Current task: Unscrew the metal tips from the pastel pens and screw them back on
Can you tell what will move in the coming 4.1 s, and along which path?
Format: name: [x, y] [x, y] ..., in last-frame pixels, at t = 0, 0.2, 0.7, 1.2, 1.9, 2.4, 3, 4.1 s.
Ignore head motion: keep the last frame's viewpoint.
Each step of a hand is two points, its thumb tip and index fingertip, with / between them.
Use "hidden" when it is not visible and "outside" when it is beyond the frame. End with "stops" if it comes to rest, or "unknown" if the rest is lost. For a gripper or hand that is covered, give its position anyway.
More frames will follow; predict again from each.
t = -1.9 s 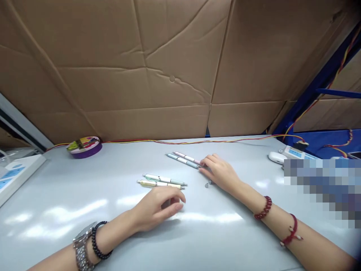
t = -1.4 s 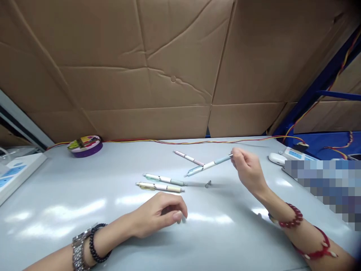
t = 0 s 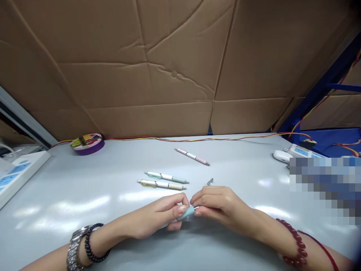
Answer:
pastel blue pen: [178, 218] [176, 215] [170, 208] [170, 208] [170, 212] [170, 207] [170, 208] [172, 204]
metal pen tip: [196, 209] [198, 207] [194, 203] [195, 204] [196, 208] [195, 203] [194, 204] [200, 199]
left hand: [191, 206]/[184, 219] [191, 210]/[185, 216] [184, 205]/[183, 210] [181, 205]/[184, 210] [184, 207]/[185, 213] [184, 204]/[186, 206] [181, 206]/[187, 206] [180, 201]/[193, 201]
right hand: [197, 212]/[191, 215] [194, 210]/[202, 218] [193, 204]/[191, 207] [192, 208]/[194, 205] [196, 204]/[200, 218] [194, 206]/[202, 215] [195, 206]/[194, 202] [200, 202]/[205, 206]

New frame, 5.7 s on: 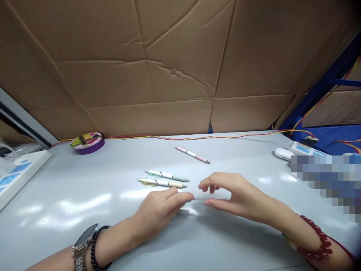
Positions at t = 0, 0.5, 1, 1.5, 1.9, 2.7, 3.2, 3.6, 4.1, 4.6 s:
pastel blue pen: [172, 202] [170, 202] [167, 200] [168, 190] stops
pastel pink pen: [192, 154] [192, 154] [191, 154] [192, 155] [208, 145] [175, 211] [174, 204] [175, 212] [173, 205] [173, 209]
metal pen tip: [208, 162] [208, 162] [207, 162] [210, 159] [228, 145] [195, 202] [194, 197] [197, 205] [192, 196] [195, 200]
left hand: [179, 198]/[191, 198] [181, 201]/[189, 199] [183, 198]/[186, 198] [172, 192]/[182, 194] [179, 215]/[187, 221] [184, 229]/[190, 230] [188, 202]/[184, 216] [187, 210]/[182, 219] [184, 197]/[178, 218] [185, 203]/[178, 220]
right hand: [206, 199]/[200, 191] [201, 206]/[200, 203] [212, 165]/[209, 166] [210, 159]/[209, 162] [229, 141]/[229, 154] [194, 195]/[208, 212] [192, 202]/[197, 208] [190, 213]/[200, 212] [193, 196]/[204, 210] [193, 203]/[204, 213]

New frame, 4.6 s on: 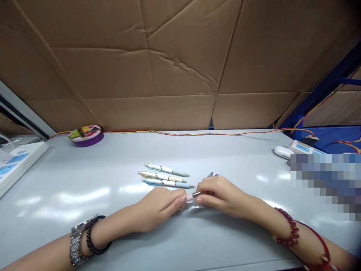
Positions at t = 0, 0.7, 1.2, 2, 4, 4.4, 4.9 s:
pastel blue pen: [168, 183] [168, 183] [168, 183] [168, 183] [171, 181] [174, 178] [175, 178]
pastel pink pen: [174, 202] [174, 199] [174, 200] [176, 209] [170, 189] [172, 183] [172, 183]
pastel yellow pen: [162, 177] [162, 177] [162, 177] [162, 177] [167, 175] [169, 174] [170, 173]
metal pen tip: [196, 194] [194, 193] [197, 189] [218, 166] hidden hidden [219, 170]
left hand: [185, 197]/[178, 213] [185, 193]/[181, 212] [187, 198]/[196, 190] [183, 209]/[196, 204] [170, 195]/[174, 164] [175, 185]/[175, 164] [177, 185]/[176, 164]
right hand: [194, 197]/[204, 207] [197, 200]/[190, 196] [198, 190]/[200, 190] [222, 166]/[217, 170] [219, 167]/[220, 174] [214, 169]/[209, 170] [199, 181]/[200, 186]

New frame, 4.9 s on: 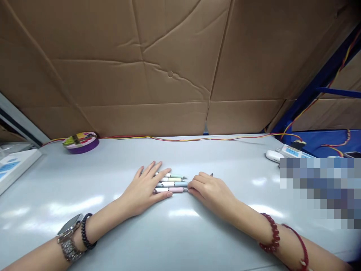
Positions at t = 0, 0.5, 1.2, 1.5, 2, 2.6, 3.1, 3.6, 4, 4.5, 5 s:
pastel pink pen: [166, 190] [167, 189] [166, 186] [166, 190] [173, 204] [171, 193] [171, 193] [170, 193] [170, 195] stops
metal pen tip: [203, 182] [203, 182] [203, 182] [202, 181] [201, 178] [196, 179] [191, 185] [192, 187] [192, 189] stops
left hand: [171, 192]/[171, 171] [171, 192]/[170, 171] [169, 187]/[169, 169] [168, 190]/[165, 191] [176, 200]/[173, 213] [172, 194]/[176, 198] [173, 192]/[172, 200] [173, 194]/[172, 203] stops
right hand: [192, 187]/[194, 193] [189, 186]/[189, 192] [213, 162]/[205, 162] [205, 175]/[200, 176] [206, 177]/[204, 182] [200, 177]/[195, 180] [197, 185]/[192, 186] [196, 185]/[196, 191] [202, 187]/[193, 187] [195, 192]/[202, 202] [195, 192]/[193, 194]

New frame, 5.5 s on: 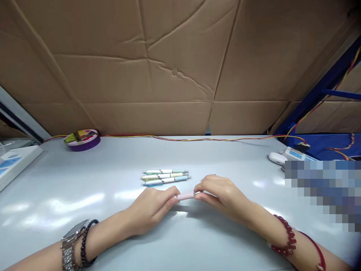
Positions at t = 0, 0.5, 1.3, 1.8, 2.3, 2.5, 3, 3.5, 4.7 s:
pastel pink pen: [174, 198] [174, 196] [174, 200] [175, 199] [175, 197] [175, 196] [180, 183] [143, 171] [203, 161]
metal pen tip: [196, 194] [195, 191] [198, 197] [198, 197] [198, 194] [197, 192] [203, 178] [155, 196] hidden
left hand: [176, 197]/[176, 205] [176, 195]/[175, 204] [176, 200]/[177, 207] [178, 198]/[177, 206] [179, 200]/[179, 203] [178, 198]/[182, 198] [174, 188]/[177, 176] [136, 145]/[134, 160] [166, 187]/[169, 181]
right hand: [196, 196]/[195, 196] [197, 191]/[195, 194] [195, 205]/[193, 199] [195, 195]/[204, 203] [195, 196]/[194, 190] [195, 193]/[202, 197] [202, 178]/[202, 181] [206, 184]/[200, 189] [220, 165]/[215, 167]

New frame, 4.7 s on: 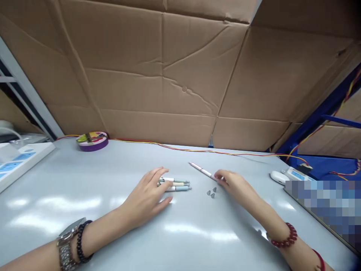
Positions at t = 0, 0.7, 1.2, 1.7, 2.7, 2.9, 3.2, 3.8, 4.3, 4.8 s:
pastel blue pen: [169, 189] [170, 191] [175, 199] [177, 200] [176, 206] [177, 208] [176, 208] [186, 200] [165, 177] [166, 183]
metal pen tip: [209, 193] [208, 192] [203, 195] [200, 197] [201, 205] [202, 208] [200, 208] [191, 194] [185, 183] [182, 194]
left hand: [168, 194]/[172, 189] [173, 190]/[170, 200] [178, 201]/[172, 207] [179, 202]/[175, 208] [180, 209]/[176, 214] [180, 210]/[176, 215] [180, 210]/[176, 214] [179, 202]/[181, 198] [150, 157]/[152, 170] [150, 156]/[154, 177]
right hand: [222, 178]/[217, 180] [209, 193]/[213, 198] [204, 196]/[200, 194] [201, 201]/[198, 199] [197, 209]/[199, 211] [196, 215]/[198, 212] [199, 208]/[210, 217] [211, 190]/[220, 208] [211, 197]/[212, 209] [230, 201]/[225, 216]

